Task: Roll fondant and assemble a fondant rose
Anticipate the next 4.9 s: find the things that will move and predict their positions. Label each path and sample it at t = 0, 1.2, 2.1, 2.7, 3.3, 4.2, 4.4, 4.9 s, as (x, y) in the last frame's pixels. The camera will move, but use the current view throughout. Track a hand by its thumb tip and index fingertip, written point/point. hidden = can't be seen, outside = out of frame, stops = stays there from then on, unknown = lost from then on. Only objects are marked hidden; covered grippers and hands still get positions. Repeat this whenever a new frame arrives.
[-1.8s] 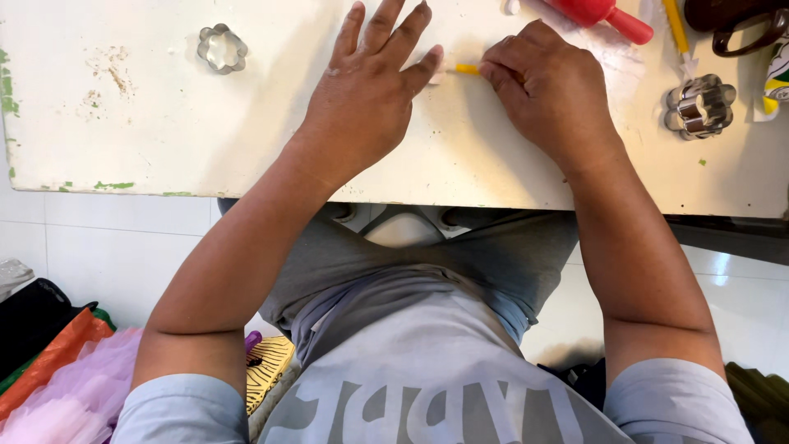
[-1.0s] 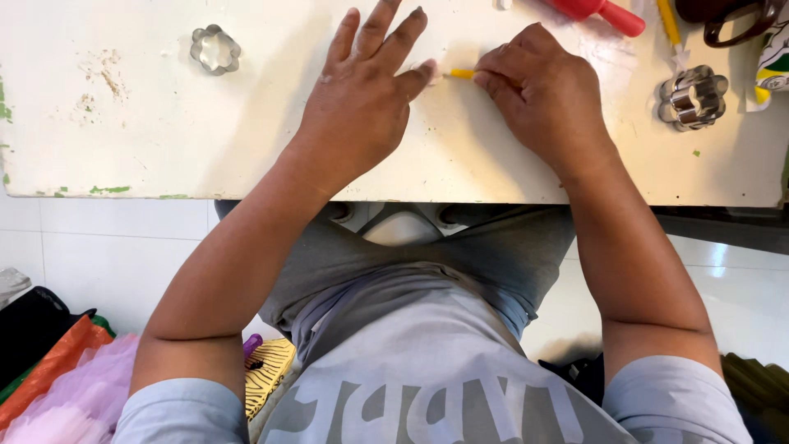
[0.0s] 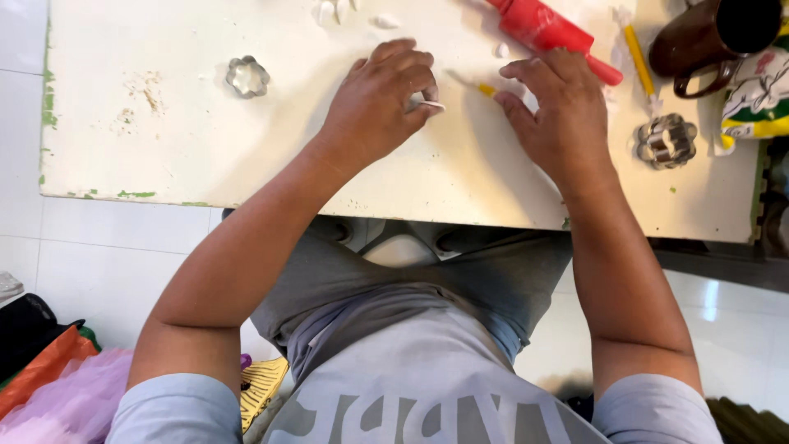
yellow modelling tool: (496, 94) (481, 84) stops
round white fondant petal: (427, 106) (431, 62) stops
left hand: (435, 109)/(428, 101) (412, 25)/(415, 23) (407, 9)/(411, 3) outside (422, 6)/outside outside outside outside
right hand: (501, 93)/(507, 72) outside outside outside outside outside outside outside

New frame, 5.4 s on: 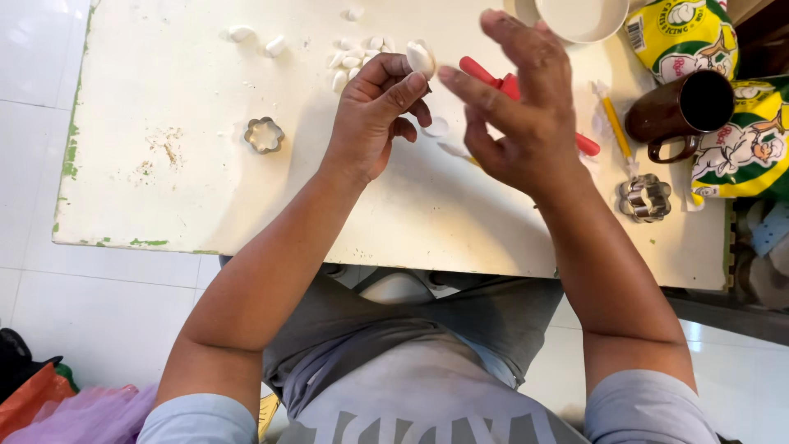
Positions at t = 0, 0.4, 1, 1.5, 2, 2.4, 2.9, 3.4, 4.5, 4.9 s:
white fondant rose: (420, 58) (424, 59) (417, 58) (416, 60) (412, 59) (417, 57) (424, 62) (416, 59) (408, 50) (400, 46)
left hand: (423, 77)/(411, 78) (424, 79)/(412, 80) (414, 72)/(410, 78) (412, 76)/(412, 81) (408, 75)/(408, 85) (416, 76)/(407, 81) (424, 79)/(414, 83) (413, 72)/(408, 80) (406, 71)/(401, 76) (401, 65)/(398, 67)
right hand: (482, 91)/(447, 70) (476, 93)/(437, 73) (476, 92)/(434, 80) (465, 100)/(438, 66) (460, 107)/(430, 87) (469, 96)/(433, 72) (474, 92)/(429, 66) (477, 108)/(431, 87) (472, 225)/(462, 217) (439, 138)/(437, 130)

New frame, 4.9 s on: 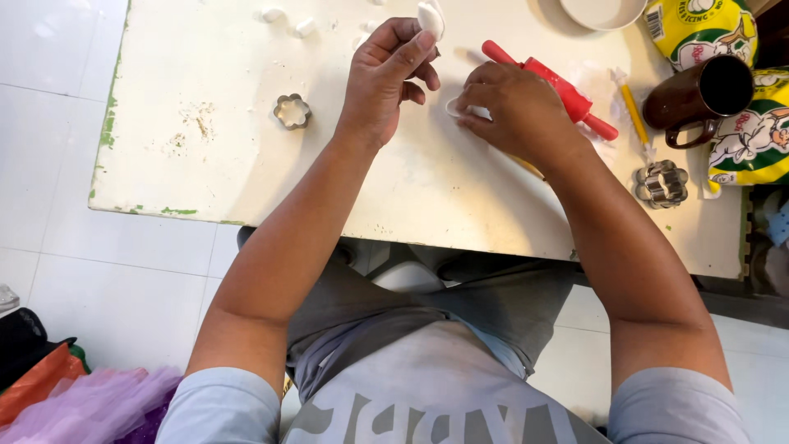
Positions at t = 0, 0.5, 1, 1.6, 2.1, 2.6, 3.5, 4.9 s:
round white fondant petal: (457, 109) (485, 86) (487, 95) (501, 71) (504, 57) hidden hidden hidden
white fondant rose: (430, 20) (459, 45) (473, 59) (486, 71) (490, 63) (486, 69) (484, 64) (495, 70)
left hand: (430, 38)/(426, 42) (457, 59)/(449, 62) (471, 74)/(462, 77) (486, 87)/(473, 85) (489, 84)/(479, 74) (488, 85)/(478, 78) (487, 80)/(477, 76) (481, 83)/(479, 69)
right hand: (460, 118)/(457, 111) (489, 83)/(493, 87) (494, 93)/(498, 91) (489, 79)/(504, 59) (508, 70)/(508, 49) (499, 79)/(508, 66) (498, 78)/(503, 71) (504, 82)/(495, 82)

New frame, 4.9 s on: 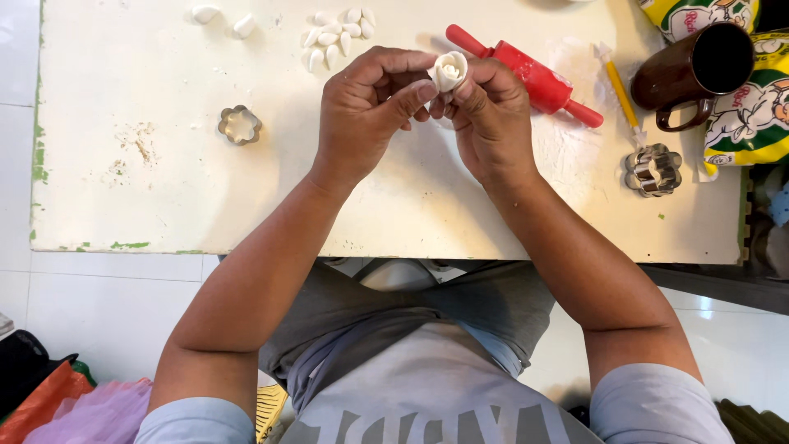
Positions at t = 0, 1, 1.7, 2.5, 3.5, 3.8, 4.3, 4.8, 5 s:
white fondant rose: (449, 72) (437, 72) (435, 74) (451, 74) (452, 78) (450, 78) (446, 80) (440, 99) (437, 108)
left hand: (432, 90)/(430, 71) (435, 96)/(424, 74) (438, 99)/(422, 78) (433, 97)/(425, 82) (434, 101)/(426, 93) (433, 99)/(422, 78) (422, 101)/(418, 58) (418, 116)/(422, 81) (423, 122)/(426, 87)
right hand: (461, 84)/(452, 83) (450, 92)/(456, 71) (454, 99)/(457, 70) (461, 92)/(463, 85) (460, 102)/(464, 88) (459, 101)/(458, 80) (457, 102)/(453, 86) (454, 116)/(443, 102) (452, 124)/(441, 106)

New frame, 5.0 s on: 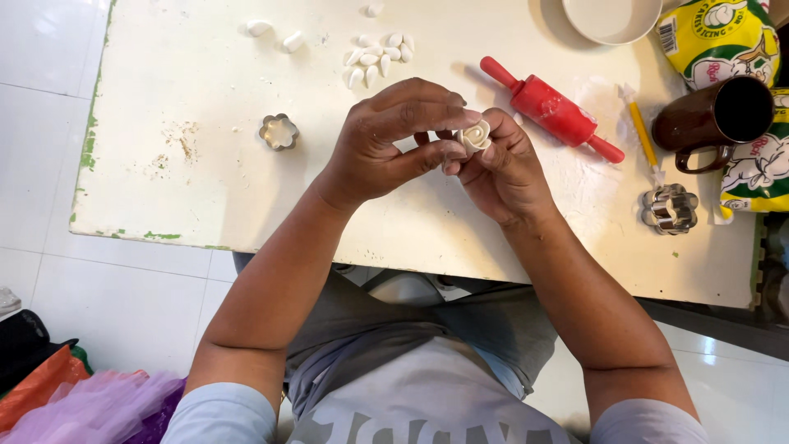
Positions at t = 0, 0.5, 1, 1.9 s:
white fondant rose: (475, 134) (476, 137) (489, 111) (483, 110)
left hand: (462, 147)/(471, 116) (462, 151)/(470, 122) (473, 137)/(471, 108) (472, 130)/(467, 116)
right hand: (485, 150)/(476, 132) (486, 151)/(477, 136) (498, 128)/(492, 119) (488, 132)/(495, 113)

